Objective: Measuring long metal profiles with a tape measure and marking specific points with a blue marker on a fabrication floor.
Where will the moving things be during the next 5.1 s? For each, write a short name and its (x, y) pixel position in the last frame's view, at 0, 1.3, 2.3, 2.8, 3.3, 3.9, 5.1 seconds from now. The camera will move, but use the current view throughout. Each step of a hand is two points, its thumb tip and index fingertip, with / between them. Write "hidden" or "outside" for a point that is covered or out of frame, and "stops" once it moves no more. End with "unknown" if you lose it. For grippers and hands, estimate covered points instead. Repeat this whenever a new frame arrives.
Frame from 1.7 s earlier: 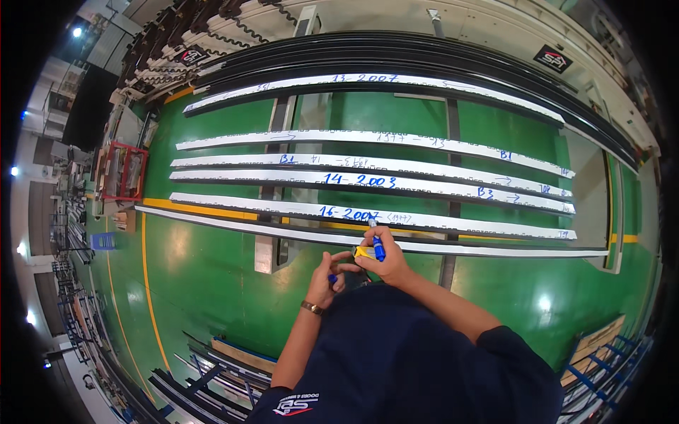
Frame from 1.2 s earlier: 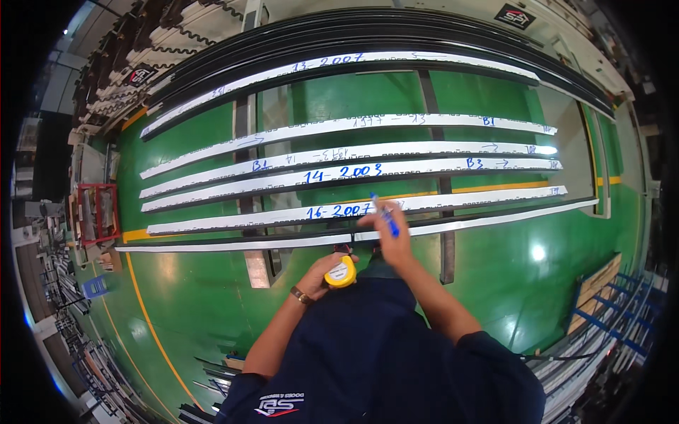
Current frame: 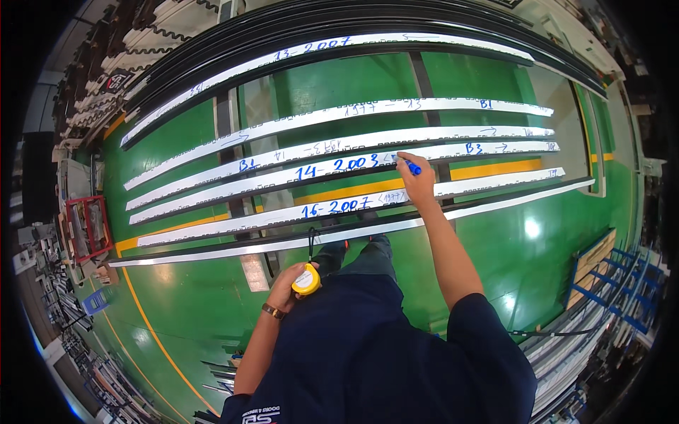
blue marker: (410, 164) (418, 163) (432, 162) (427, 209) (488, 249) (485, 270) (382, 306)
yellow tape measure: (306, 280) (305, 281) (300, 278) (343, 277) (458, 300) (472, 310) (379, 342)
left hand: (301, 264)/(316, 266) (300, 265)/(315, 267) (297, 262)/(311, 265) (347, 264)/(356, 263) (468, 293)/(463, 287) (480, 305)/(473, 289) (344, 292)/(364, 274)
right hand: (400, 162)/(401, 156) (409, 160)/(409, 155) (421, 159)/(419, 156) (417, 209)/(418, 195) (484, 256)/(484, 235) (487, 275)/(479, 260) (373, 312)/(364, 298)

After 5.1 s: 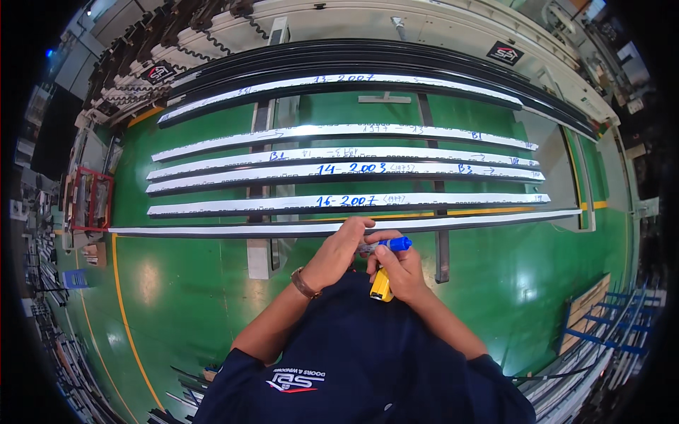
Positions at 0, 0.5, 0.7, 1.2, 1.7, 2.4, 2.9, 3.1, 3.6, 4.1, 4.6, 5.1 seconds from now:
blue marker: (386, 246) (391, 238) (398, 236) (429, 211) (438, 223) (405, 203) (399, 200) (402, 201) (399, 205) (389, 208) (378, 205) (388, 217)
yellow tape measure: (381, 286) (387, 280) (394, 273) (427, 250) (436, 244) (399, 221) (392, 219) (395, 218) (394, 223) (381, 225) (373, 220) (381, 232)
long black and white metal profile marked 13-2007: (346, 79) (346, 79) (346, 79) (346, 79) (346, 79) (346, 79) (346, 79) (346, 79) (346, 79) (351, 82) (345, 83) (350, 93)
left hand: (356, 222)/(371, 225) (360, 223)/(371, 229) (376, 215)/(381, 218) (414, 201)/(417, 208) (421, 215)/(410, 212) (353, 142)/(346, 120) (346, 144)/(347, 139) (346, 145)/(346, 138) (335, 106)/(332, 86) (331, 98)/(331, 79) (337, 94)/(325, 82) (343, 101)/(342, 91)
right hand: (378, 248)/(370, 240) (379, 243)/(370, 240) (385, 240)/(378, 239) (419, 217)/(413, 220) (434, 212)/(434, 217) (400, 195)/(402, 201) (393, 194)/(395, 197) (397, 194)/(399, 198) (394, 198)/(396, 202) (384, 203)/(384, 209) (372, 198)/(372, 206) (383, 208)/(382, 217)

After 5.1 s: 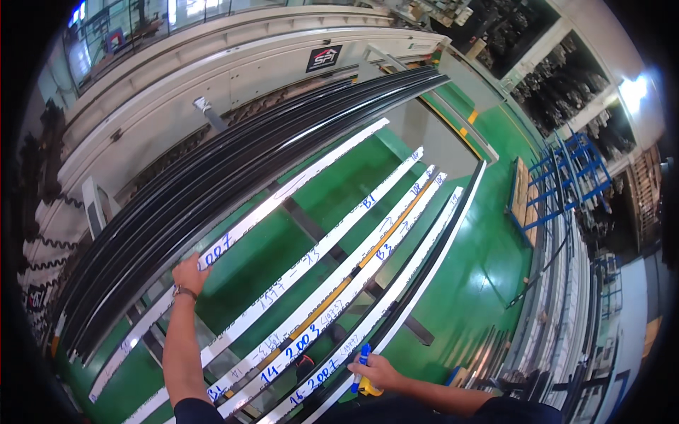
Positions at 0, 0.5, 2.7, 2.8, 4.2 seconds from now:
blue marker: (361, 368) (372, 360) (376, 359) (362, 356) (311, 229)
yellow tape measure: (369, 386) (384, 378) (393, 390) (383, 386) (312, 239)
long black and white metal profile marked 13-2007: (209, 259) (181, 247) hidden hidden (235, 282)
left hand: (208, 269)/(198, 257) (176, 259)/(161, 231) unknown
right hand: (351, 366)/(354, 370) (363, 360)/(368, 364) (399, 291)/(338, 383) (382, 290)/(327, 374) (307, 212)/(303, 223)

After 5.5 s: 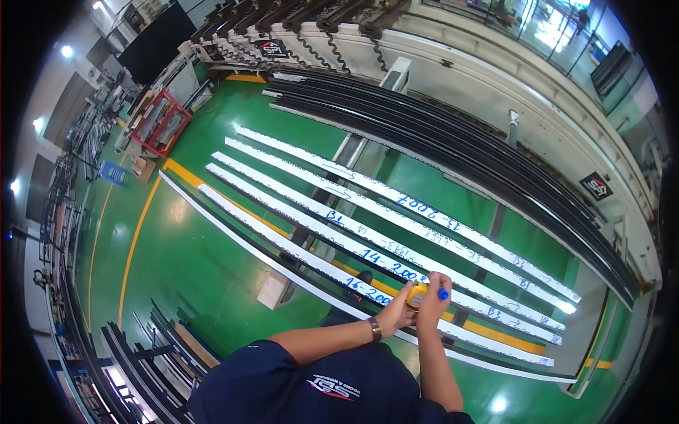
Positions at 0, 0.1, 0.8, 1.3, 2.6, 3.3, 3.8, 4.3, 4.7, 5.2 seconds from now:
blue marker: (442, 294) (440, 300) (424, 344) (398, 322) (396, 222) (303, 134) (301, 134) (300, 136) (333, 155) (471, 273)
yellow tape measure: (417, 296) (414, 303) (421, 334) (391, 319) (387, 236) (303, 152) (301, 150) (300, 153) (332, 174) (464, 291)
left hand: (409, 284)/(424, 293) (406, 290)/(421, 300) (416, 323)/(424, 334) (393, 307)/(394, 314) (274, 224)/(284, 228) (254, 265)/(261, 265) (260, 262)/(267, 264) (261, 265)/(267, 268) (268, 267)/(273, 269) (333, 324)/(333, 326)
right hand: (436, 276)/(432, 278) (433, 284)/(430, 281) (408, 347)/(423, 339) (381, 327)/(394, 313) (382, 230)/(386, 233) (293, 144)/(302, 148) (291, 142)/(301, 146) (290, 145)/(300, 149) (321, 164)/(334, 169) (456, 288)/(467, 286)

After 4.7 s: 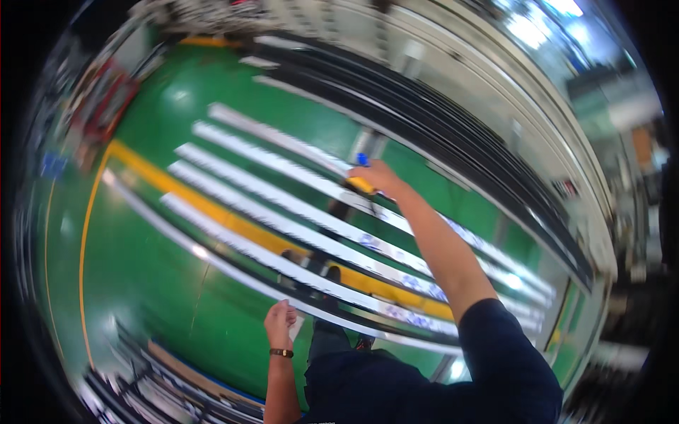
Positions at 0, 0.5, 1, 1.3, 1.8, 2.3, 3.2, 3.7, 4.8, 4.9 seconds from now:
blue marker: (363, 161) (497, 295) (532, 344) (539, 336) (556, 307) (568, 300) stops
yellow tape measure: (361, 185) (489, 310) (524, 352) (532, 344) (550, 312) (565, 302) stops
left hand: (284, 303)/(287, 303) (362, 350)/(360, 350) (365, 373)/(362, 372) (361, 388)/(353, 392) (416, 382)/(411, 382) (540, 308)/(545, 299) (529, 281)/(527, 275) stops
right hand: (350, 174)/(359, 177) (485, 308)/(490, 304) (522, 356)/(526, 346) (530, 345)/(533, 339) (549, 314)/(550, 309) (564, 304)/(565, 300) stops

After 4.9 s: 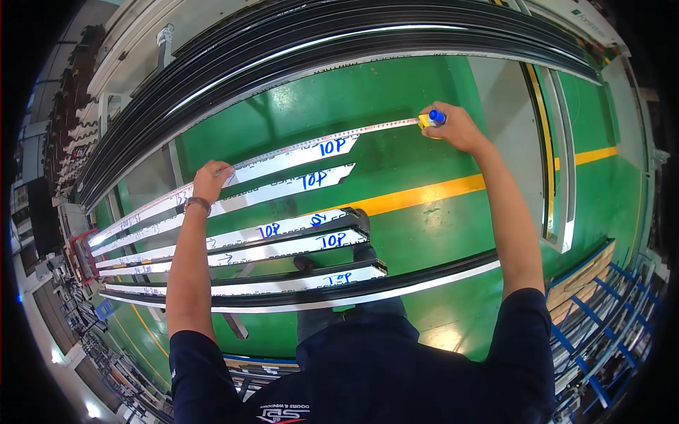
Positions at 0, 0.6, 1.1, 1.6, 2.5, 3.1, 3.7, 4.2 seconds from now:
blue marker: (436, 117) (448, 111) (445, 194) (345, 311) (246, 360) (214, 353) (195, 362) (178, 369)
yellow tape measure: (425, 122) (435, 115) (426, 203) (343, 322) (253, 366) (218, 359) (197, 366) hidden
right hand: (427, 132)/(428, 117) (437, 125)/(435, 109) (428, 214)/(428, 196) (336, 326)/(343, 314) (249, 370)/(255, 362) (216, 364)/(220, 355) (197, 370)/(199, 364) (180, 375)/(182, 368)

